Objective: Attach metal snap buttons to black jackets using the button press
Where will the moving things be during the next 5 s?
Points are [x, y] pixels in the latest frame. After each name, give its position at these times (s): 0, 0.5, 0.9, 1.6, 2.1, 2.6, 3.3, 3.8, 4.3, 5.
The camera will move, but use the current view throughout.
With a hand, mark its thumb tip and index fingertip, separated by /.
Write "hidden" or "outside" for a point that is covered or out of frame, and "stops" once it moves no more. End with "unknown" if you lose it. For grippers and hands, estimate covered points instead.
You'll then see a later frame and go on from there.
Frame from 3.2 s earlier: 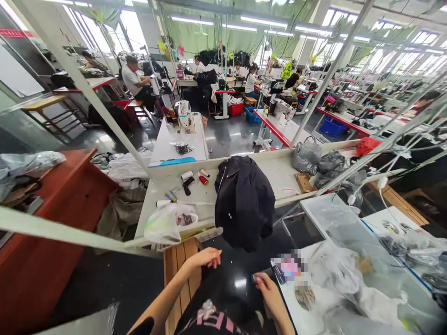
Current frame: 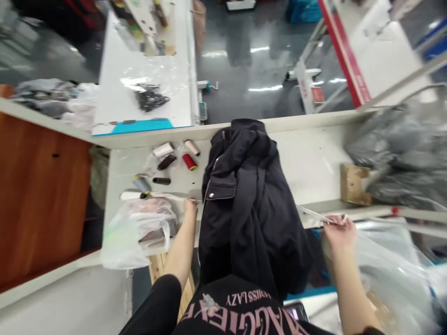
white fabric tie strip: [318, 216] [315, 236] [317, 180] [238, 204] [245, 192] [246, 187] [250, 194] [248, 196] [248, 198] [244, 199]
left hand: [195, 189]/[196, 189] [188, 212]/[193, 221] [250, 192]/[251, 199] [262, 203]/[258, 190] [258, 193]/[263, 192] [255, 194]/[259, 187] [249, 195]/[254, 187] [227, 201]/[233, 190] [223, 198]/[227, 197] [240, 198]/[234, 207]
right hand: [346, 217]/[343, 220] [342, 239]/[344, 243] [333, 198]/[317, 197] [251, 207]/[252, 202] [266, 208]/[263, 205] [268, 215]/[262, 209] [268, 195]/[265, 200] [274, 187]/[276, 193] [278, 189]/[280, 197] [274, 188]/[276, 193]

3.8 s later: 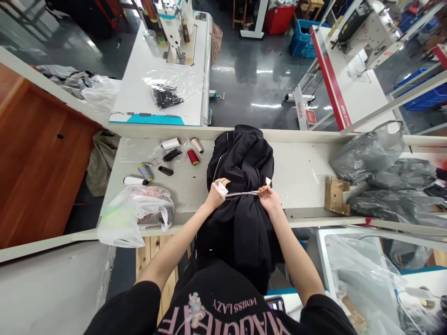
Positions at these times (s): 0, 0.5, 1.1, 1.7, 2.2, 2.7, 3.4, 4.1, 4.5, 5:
white fabric tie strip: [242, 193] [242, 194] [243, 194] [250, 193] [253, 193] [249, 195] [247, 193] [251, 194] [251, 192] [257, 189]
left hand: [225, 191]/[231, 182] [221, 188]/[225, 187] [236, 189]/[230, 197] [249, 186]/[248, 190] [246, 181]/[241, 188] [232, 183]/[230, 190] [243, 196]/[245, 189] [240, 181]/[239, 191] [245, 182]/[246, 189] [261, 188]/[258, 191]

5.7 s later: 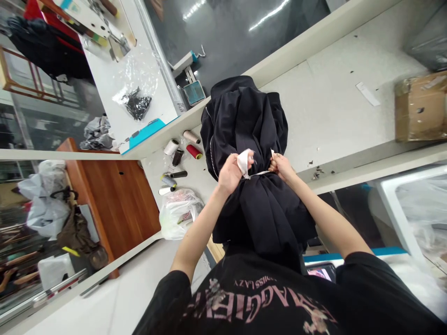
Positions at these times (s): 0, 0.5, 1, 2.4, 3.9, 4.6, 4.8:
white fabric tie strip: [250, 172] [241, 176] [246, 172] [243, 181] [233, 163] [260, 160] [254, 156]
left hand: [233, 154]/[245, 158] [217, 172]/[213, 174] [252, 174]/[249, 178] [240, 180]/[242, 192] [263, 166]/[264, 166] [261, 164]/[262, 171] [260, 164]/[261, 170]
right hand: [272, 151]/[274, 159] [272, 151]/[274, 159] [272, 151]/[274, 159] [271, 151]/[274, 160] [244, 168]/[241, 171] [284, 157]/[283, 151] [272, 169]/[266, 166]

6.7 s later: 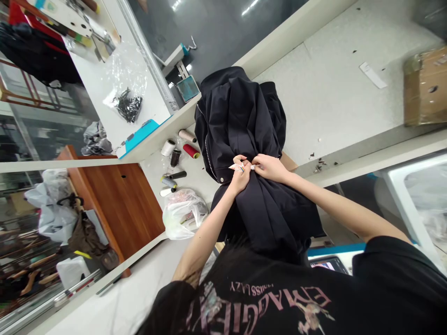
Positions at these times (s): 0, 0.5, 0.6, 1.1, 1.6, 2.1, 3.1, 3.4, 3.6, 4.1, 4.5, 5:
bundle of black jackets: [250, 166] [250, 166] [250, 166] [250, 166] [250, 166] [250, 166] [250, 166] [248, 169] [249, 169] [248, 169] [241, 168] [225, 178]
left hand: [249, 162]/[249, 162] [250, 162]/[247, 159] [251, 162]/[246, 157] [250, 165]/[250, 159] [252, 162]/[248, 156] [238, 169]/[240, 162] [241, 170]/[242, 174] [223, 187]/[224, 181] [226, 191]/[227, 183] [208, 170]/[203, 161] [253, 171]/[249, 159] unknown
right hand: [255, 165]/[253, 166] [255, 168]/[255, 168] [253, 166]/[255, 166] [258, 165]/[252, 165] [253, 161]/[251, 159] [268, 162]/[265, 162] [272, 162]/[272, 162] [278, 159]/[273, 161] unknown

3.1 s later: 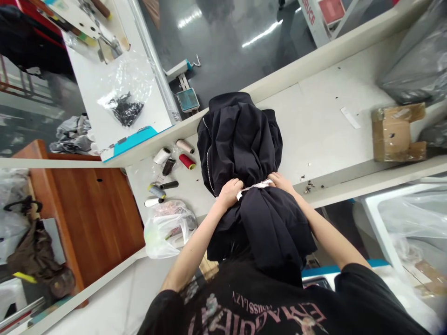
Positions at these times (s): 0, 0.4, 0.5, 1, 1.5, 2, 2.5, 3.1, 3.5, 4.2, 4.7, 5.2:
bundle of black jackets: [250, 184] [247, 186] [247, 186] [249, 187] [244, 186] [232, 197] [235, 189] [242, 204] [235, 196] [244, 206] [243, 197] [247, 202]
white fabric tie strip: [256, 186] [256, 186] [256, 186] [256, 186] [255, 183] hidden hidden hidden hidden [134, 194] stops
left hand: [241, 187]/[241, 191] [221, 202]/[221, 196] [224, 207]/[225, 198] [209, 185]/[204, 176] [255, 190]/[252, 178] unknown

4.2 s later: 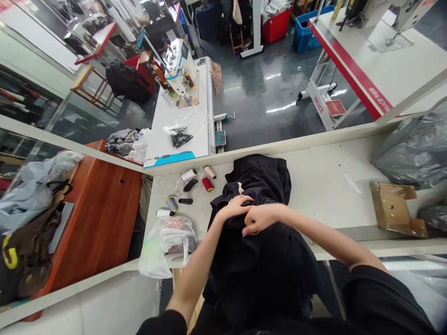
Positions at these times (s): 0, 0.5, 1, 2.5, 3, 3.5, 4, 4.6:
bundle of black jackets: [258, 233] [256, 226] [260, 230] [254, 217] [251, 215] [251, 219] [246, 216] [251, 211]
left hand: [249, 204]/[249, 199] [232, 209]/[234, 214] unknown
right hand: [247, 228]/[252, 226] [259, 170]/[262, 173] [264, 209]/[255, 211] [269, 161]/[271, 164] [255, 187]/[247, 182] [259, 205]/[250, 198] [249, 158]/[252, 159] [255, 200]/[248, 201]

